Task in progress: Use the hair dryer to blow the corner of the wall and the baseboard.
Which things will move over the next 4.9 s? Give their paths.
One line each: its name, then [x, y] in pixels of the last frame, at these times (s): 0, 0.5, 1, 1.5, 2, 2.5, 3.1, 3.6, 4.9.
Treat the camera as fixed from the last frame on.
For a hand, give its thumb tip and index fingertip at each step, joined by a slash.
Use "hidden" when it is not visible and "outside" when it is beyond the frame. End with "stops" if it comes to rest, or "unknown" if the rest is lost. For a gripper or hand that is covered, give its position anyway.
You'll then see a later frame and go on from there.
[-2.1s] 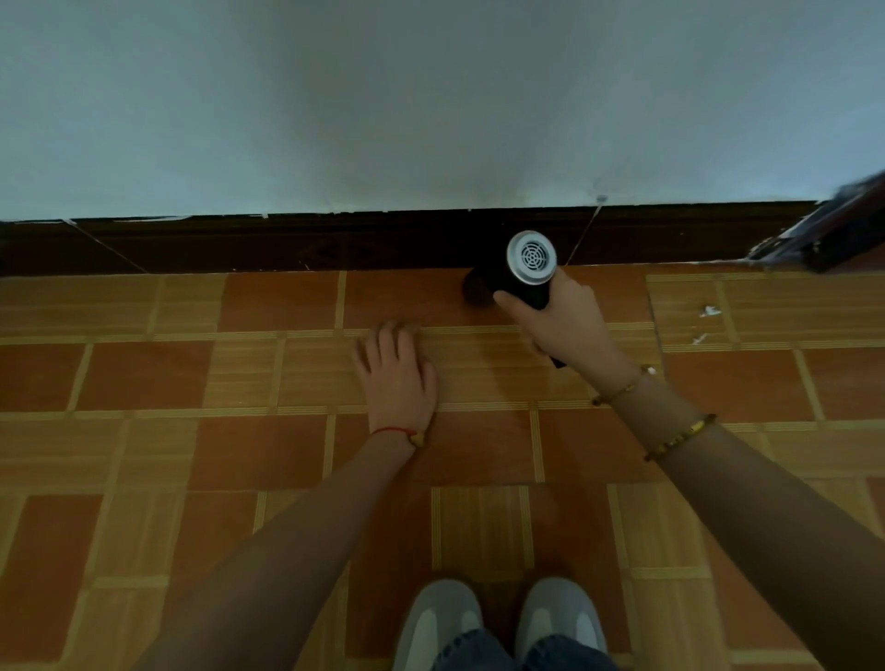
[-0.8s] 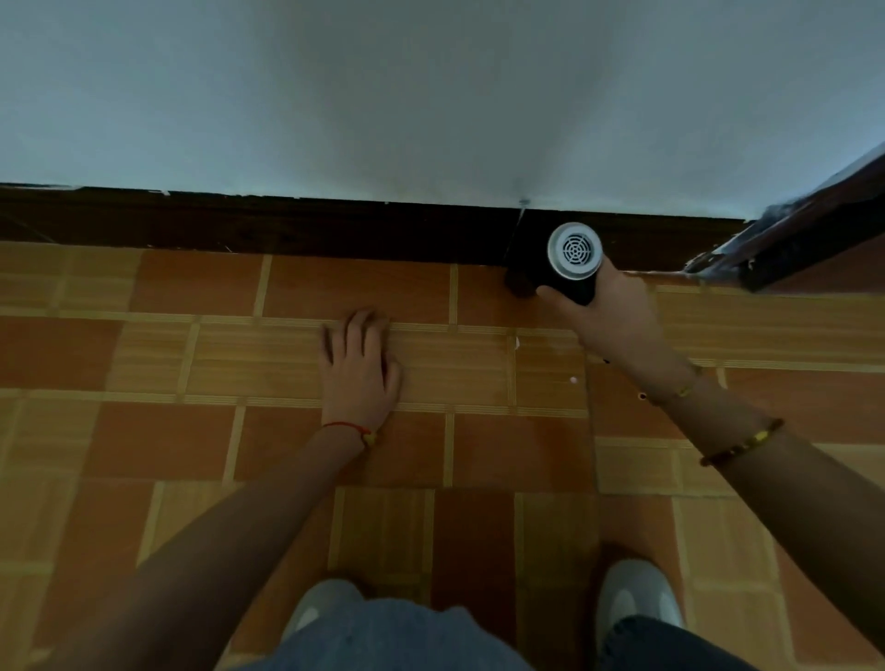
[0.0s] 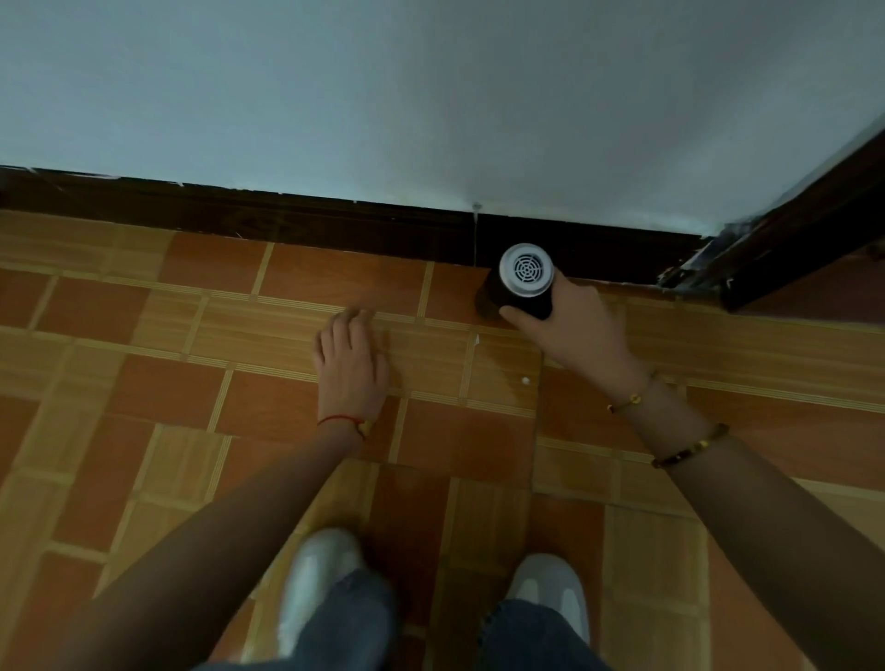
black handheld dryer-style vacuum: [519, 286] [520, 310] [535, 292] [591, 288] [583, 333] [606, 300] [661, 293] [675, 309] [615, 296]
left hand: [374, 353]/[366, 317] [418, 355]/[408, 324] [419, 356]/[408, 325] [418, 357]/[407, 325] [418, 358]/[406, 326] [453, 358]/[448, 327] [491, 359]/[489, 326] stops
right hand: [500, 306]/[529, 266] [503, 333]/[520, 305] [512, 308]/[545, 274] [562, 301]/[598, 269] [564, 358]/[578, 344] [580, 315]/[608, 288] [629, 303]/[671, 274] [647, 322]/[680, 292] [588, 308]/[626, 280]

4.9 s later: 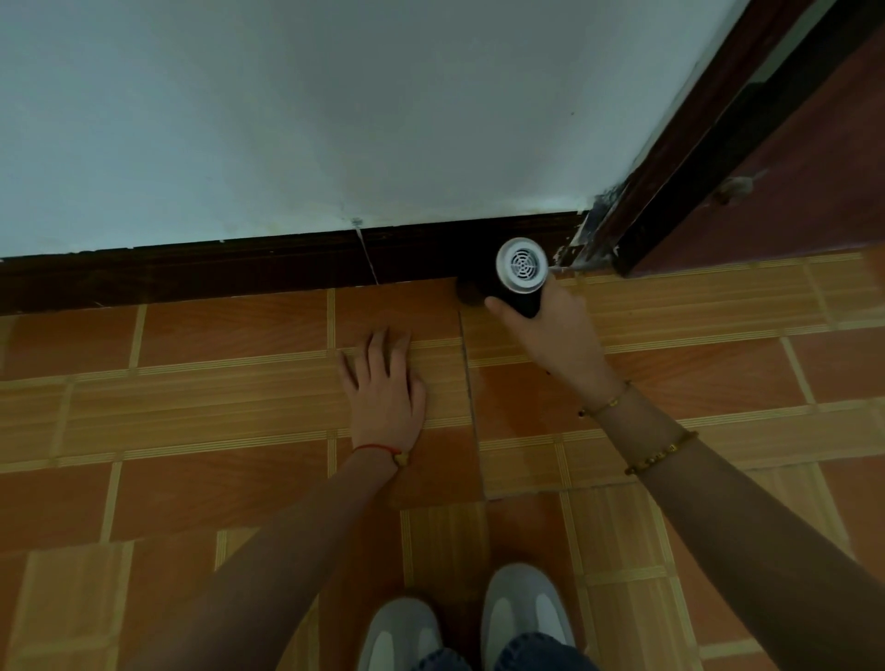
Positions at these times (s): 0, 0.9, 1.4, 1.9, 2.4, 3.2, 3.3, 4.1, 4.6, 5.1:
black handheld dryer-style vacuum: [510, 281] [575, 276] [488, 284] [545, 285] [434, 290] [361, 283] [375, 284] [323, 283] [462, 279] [547, 273]
left hand: [412, 372]/[403, 338] [409, 372]/[400, 336] [403, 369]/[394, 334] [385, 374]/[373, 341] [341, 383]/[327, 350] [309, 398]/[291, 368] [310, 397]/[292, 367] [306, 399]/[288, 369] [313, 402]/[295, 372] [399, 370]/[390, 336]
right hand: [487, 298]/[517, 263] [544, 288]/[571, 282] [466, 299]/[497, 257] [511, 299]/[546, 288] [409, 307]/[444, 261] [338, 303]/[365, 261] [349, 304]/[377, 263] [301, 304]/[326, 259] [440, 301]/[463, 262] [519, 291]/[549, 269]

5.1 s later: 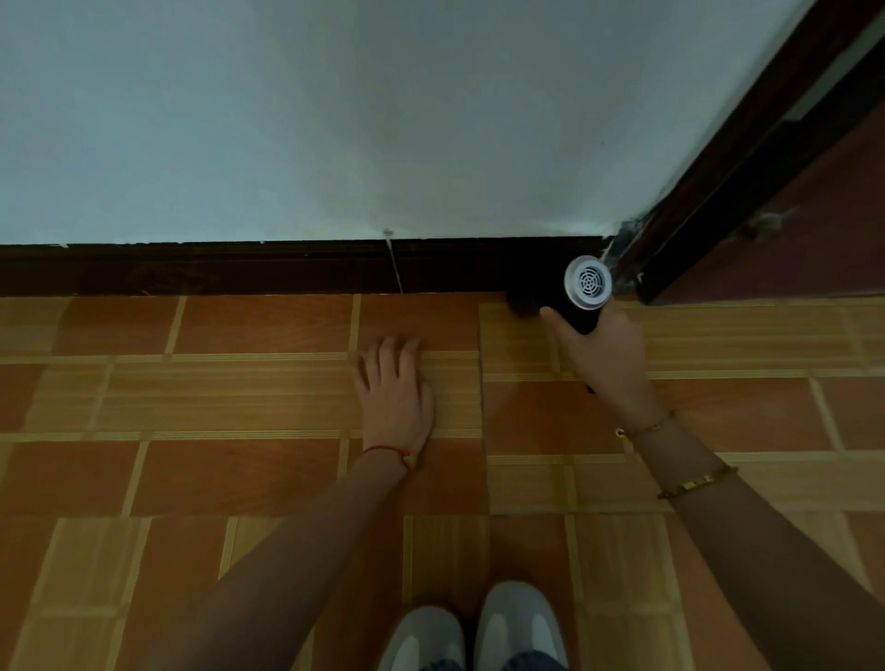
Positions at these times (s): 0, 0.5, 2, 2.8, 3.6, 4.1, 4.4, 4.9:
black handheld dryer-style vacuum: [573, 296] [595, 302] [624, 294] [622, 294] [634, 294] [637, 291] [651, 277] outside
left hand: [418, 379]/[413, 345] [455, 380]/[451, 347] [479, 389]/[460, 357] [488, 389]/[469, 357] [491, 389]/[470, 359] [489, 387]/[467, 358] [485, 381]/[461, 352] [504, 235]/[476, 209]
right hand: [542, 311]/[574, 292] [566, 317]/[600, 302] [608, 311]/[631, 267] [603, 314]/[625, 272] [618, 313]/[639, 274] [617, 310]/[631, 282] [628, 296]/[655, 327] outside

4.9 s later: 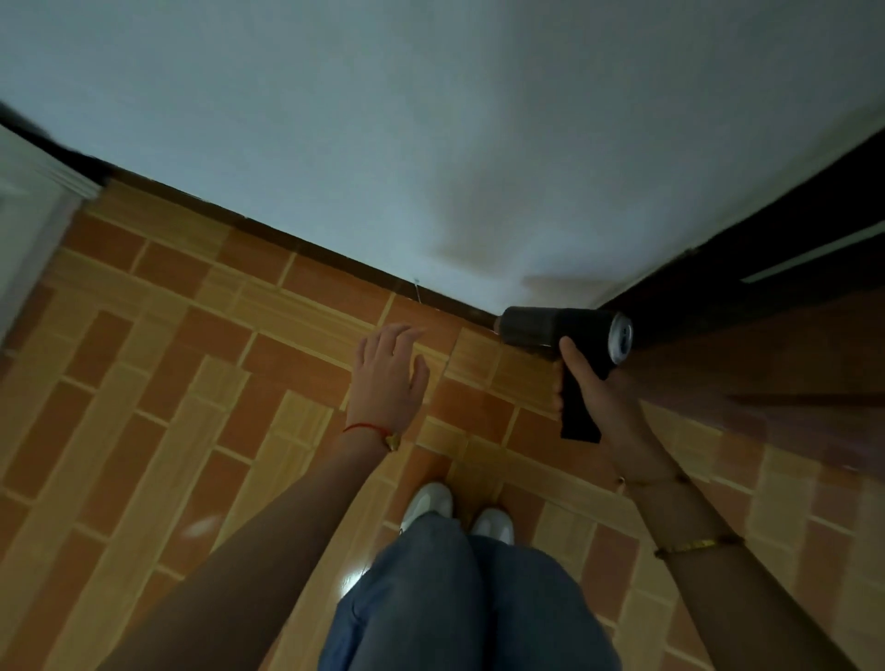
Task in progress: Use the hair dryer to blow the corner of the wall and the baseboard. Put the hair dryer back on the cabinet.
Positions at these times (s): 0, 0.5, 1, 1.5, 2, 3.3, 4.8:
left hand: [417, 357]/[420, 335] [172, 271]/[249, 240] unknown

